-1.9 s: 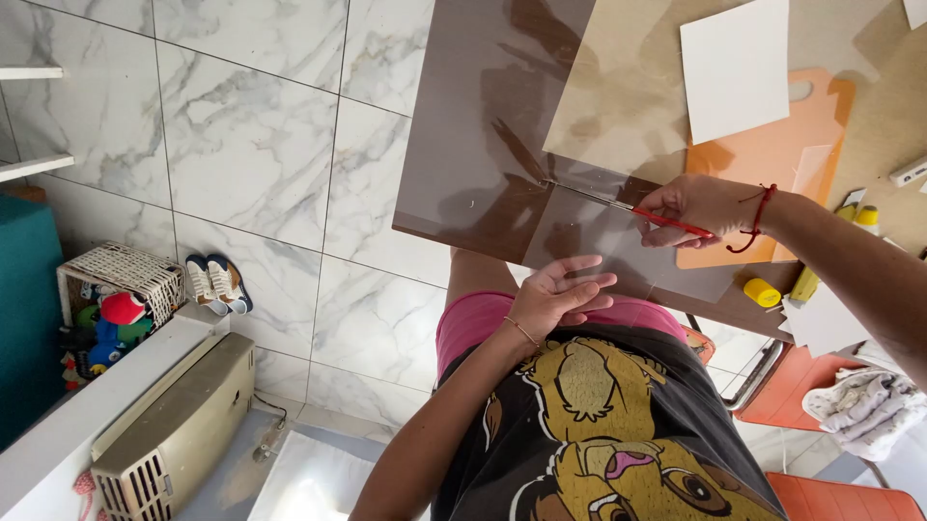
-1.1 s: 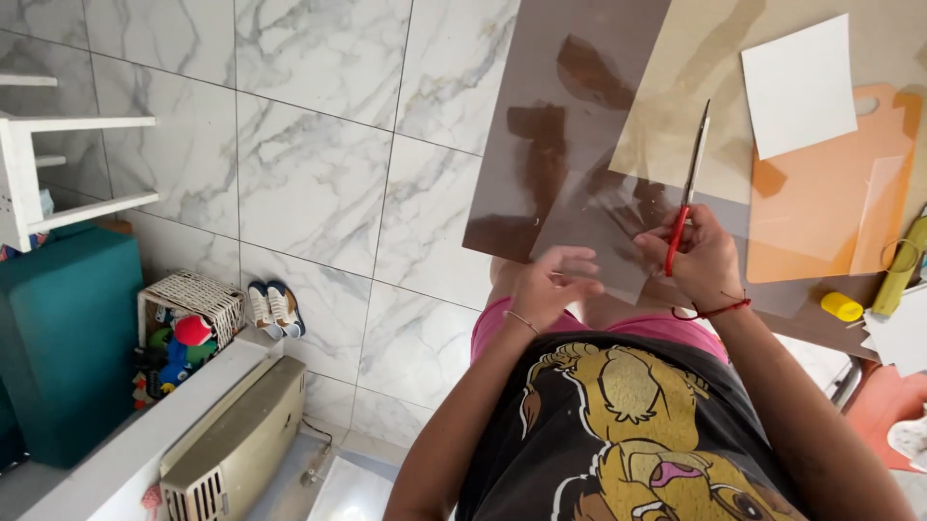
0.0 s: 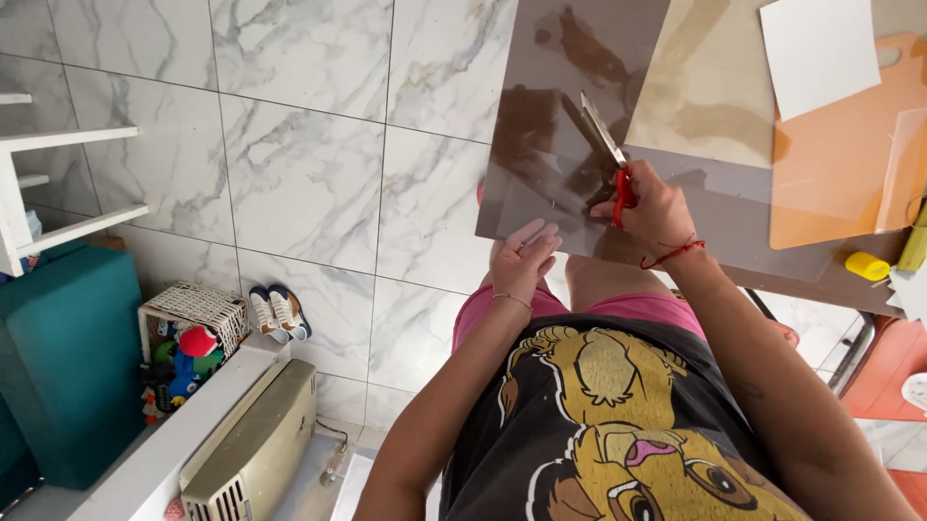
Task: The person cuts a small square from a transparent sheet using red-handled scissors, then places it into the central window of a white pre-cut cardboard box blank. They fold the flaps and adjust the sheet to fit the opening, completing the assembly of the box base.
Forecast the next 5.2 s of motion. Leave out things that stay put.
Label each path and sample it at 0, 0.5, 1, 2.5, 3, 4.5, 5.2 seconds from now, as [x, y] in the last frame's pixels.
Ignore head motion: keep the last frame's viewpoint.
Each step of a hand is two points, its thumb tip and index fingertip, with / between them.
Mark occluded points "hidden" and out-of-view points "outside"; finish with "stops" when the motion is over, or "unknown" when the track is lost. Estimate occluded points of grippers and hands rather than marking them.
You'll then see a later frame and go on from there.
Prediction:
red-handled scissors: [617, 166] [677, 177] [657, 178] [740, 225] [682, 189] [631, 178] [607, 164]
small transparent plastic square: [539, 195] [556, 202] [553, 211] [561, 210] [570, 216] [557, 214] [536, 223]
left hand: [553, 241]/[539, 220] [551, 239]/[542, 223] [552, 241]/[543, 225] [573, 241]/[569, 226] [577, 246]/[573, 233] [577, 258]/[569, 238] [570, 263]/[570, 244]
right hand: [594, 212]/[621, 183] [628, 211]/[659, 200] [608, 214]/[639, 199] [756, 220]/[749, 261] [694, 215]/[700, 216] [649, 210]/[649, 206] [616, 198]/[615, 195]

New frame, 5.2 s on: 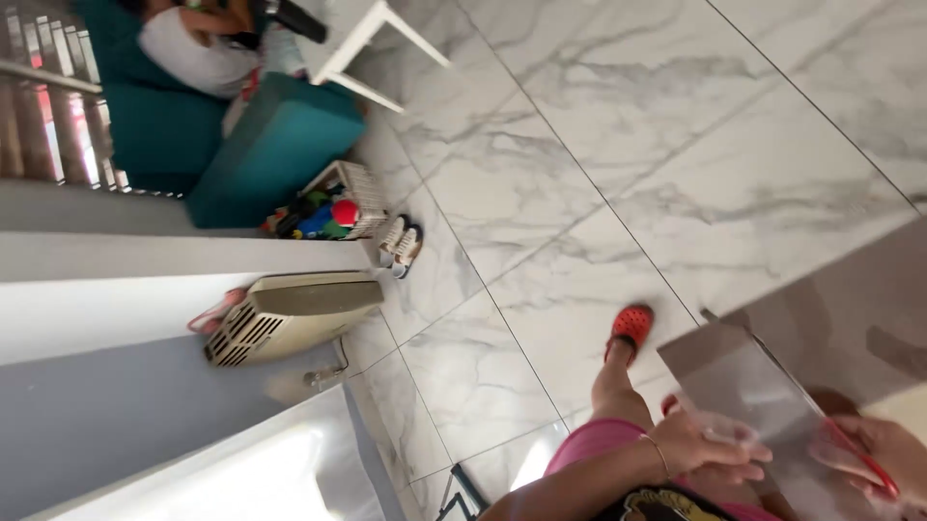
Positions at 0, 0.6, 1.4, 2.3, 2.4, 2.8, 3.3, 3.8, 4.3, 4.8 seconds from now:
red-handled scissors: [826, 420] [802, 403] outside outside outside outside outside outside outside outside
small transparent plastic square: [742, 402] [756, 423] outside outside outside outside outside outside outside outside
left hand: [747, 458]/[752, 443] [762, 482]/[764, 466] outside outside outside outside outside outside outside outside
right hand: [808, 452]/[806, 447] [813, 422]/[785, 411] outside outside outside outside outside outside outside outside

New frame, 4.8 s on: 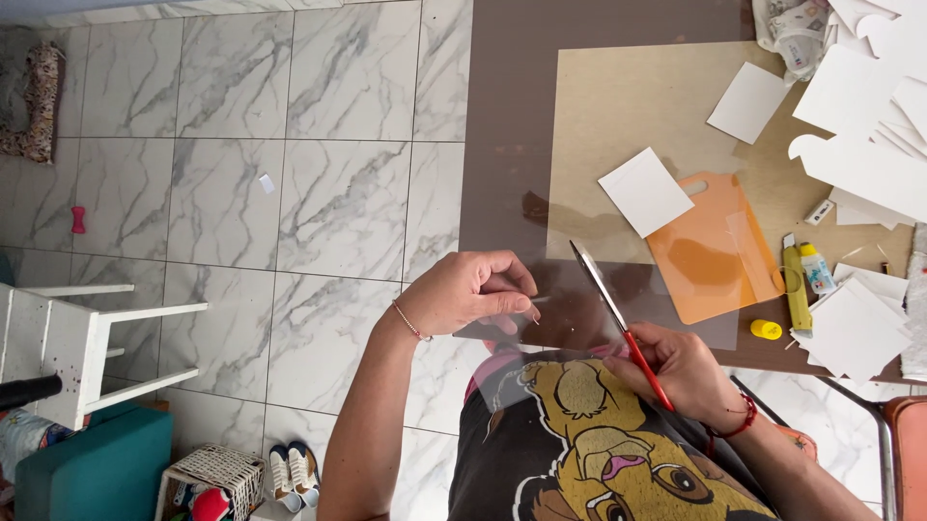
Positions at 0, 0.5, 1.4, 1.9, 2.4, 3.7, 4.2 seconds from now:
red-handled scissors: [627, 333] [645, 274] [669, 253] [657, 305] [626, 312] [633, 300] [636, 289]
small transparent plastic square: [547, 340] [543, 357] [560, 280] [479, 201] [474, 181] [553, 176] [565, 181]
left hand: [534, 311]/[536, 301] [521, 338]/[530, 322] [526, 293]/[527, 262] [482, 231]/[480, 215] [481, 211]/[479, 201] [518, 219]/[513, 202] [526, 220]/[521, 203]
right hand: [610, 369]/[608, 355] [659, 313]/[643, 285] [610, 297]/[627, 294] [624, 354]/[623, 332] [610, 359]/[605, 337] [601, 330]/[610, 315] [601, 317]/[612, 306]

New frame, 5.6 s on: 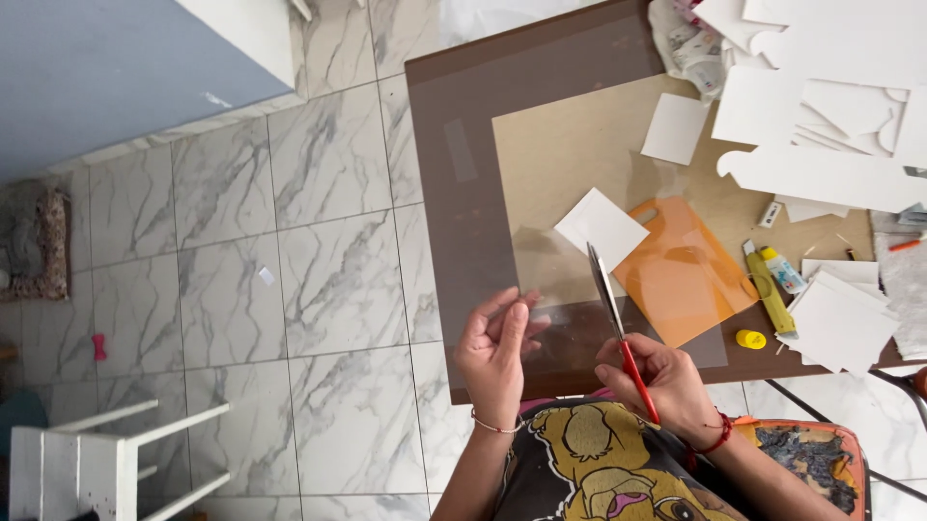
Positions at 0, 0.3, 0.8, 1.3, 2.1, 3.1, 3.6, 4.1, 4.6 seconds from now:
red-handled scissors: [620, 337] [663, 325] [725, 315] [727, 287] [684, 272] stops
small transparent plastic square: [547, 289] [604, 287] [685, 276] [632, 261] [593, 261] [610, 269] stops
white cardboard box blank with window: [837, 75] [837, 75] [837, 75] [837, 75] [837, 75] [837, 75] [742, 119] [547, 264] [540, 280]
left hand: [520, 313]/[514, 295] [574, 306]/[570, 291] [642, 294]/[637, 281] [619, 285]/[612, 276] [576, 255]/[571, 257] [573, 296]/[561, 281] [574, 267]/[581, 264] [478, 324]/[465, 315] [481, 351]/[458, 323]
right hand: [597, 371]/[601, 373] [633, 357]/[633, 347] [689, 340]/[692, 346] [692, 310]/[696, 320] [680, 307]/[691, 287] [829, 197]/[801, 216] [731, 241]/[731, 237] [628, 396]/[624, 355] [576, 337]/[584, 297]

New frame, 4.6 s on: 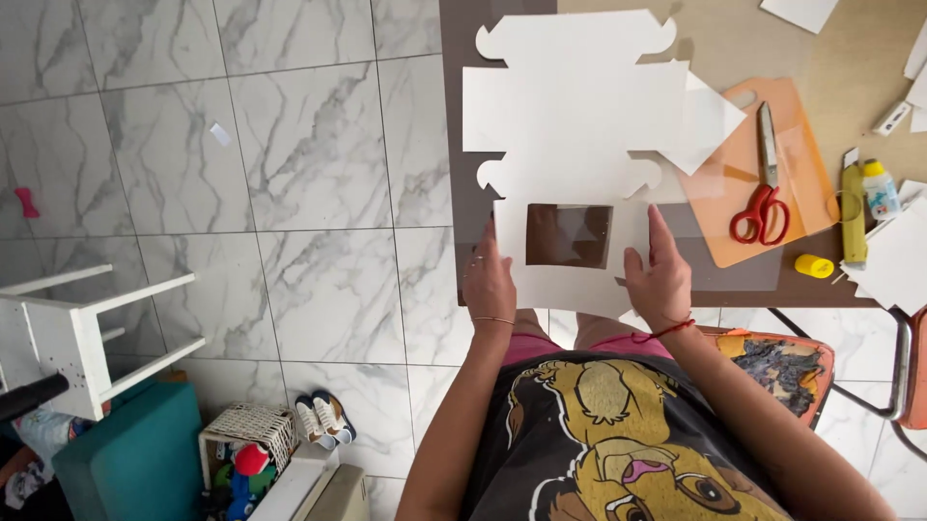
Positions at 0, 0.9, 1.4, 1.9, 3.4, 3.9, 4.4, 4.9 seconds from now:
left hand: [508, 259]/[488, 225] [498, 272]/[481, 240] [529, 311]/[537, 262] [530, 311]/[539, 285] [552, 297]/[568, 285] [550, 270]/[549, 266] [565, 272]/[553, 245] [521, 267]/[487, 212]
right hand: [633, 255]/[657, 208] [663, 266]/[722, 222] [617, 314]/[610, 267] [621, 315]/[600, 296] [608, 298]/[589, 285] [600, 270]/[598, 261] [583, 271]/[602, 234] [622, 274]/[657, 236]

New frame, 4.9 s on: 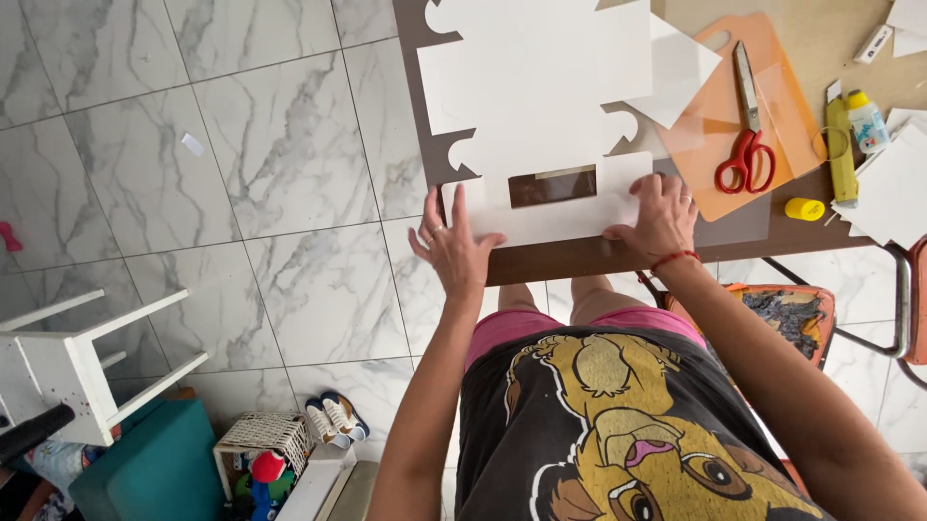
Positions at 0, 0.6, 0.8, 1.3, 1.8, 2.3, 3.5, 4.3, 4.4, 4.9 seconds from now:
white cardboard box blank with window: [542, 139] [546, 138] [546, 141] [560, 127] [642, 108] [587, 155] [545, 141] [554, 124] [551, 125] [555, 150]
left hand: [503, 241]/[461, 188] [519, 253]/[489, 230] [514, 249]/[508, 238] [570, 260]/[552, 250] [686, 221]/[690, 191] [495, 189]/[477, 166] [487, 260]/[455, 248] [529, 273]/[526, 243] [528, 279]/[523, 244] [513, 289]/[523, 276]
right hand: [609, 238]/[640, 193] [598, 246]/[632, 198] [596, 237]/[594, 225] [633, 270]/[703, 181] [670, 229]/[670, 190] [744, 50]/[747, 20] [643, 244]/[655, 229] [605, 274]/[580, 256] [609, 272]/[579, 258] [625, 288]/[597, 276]

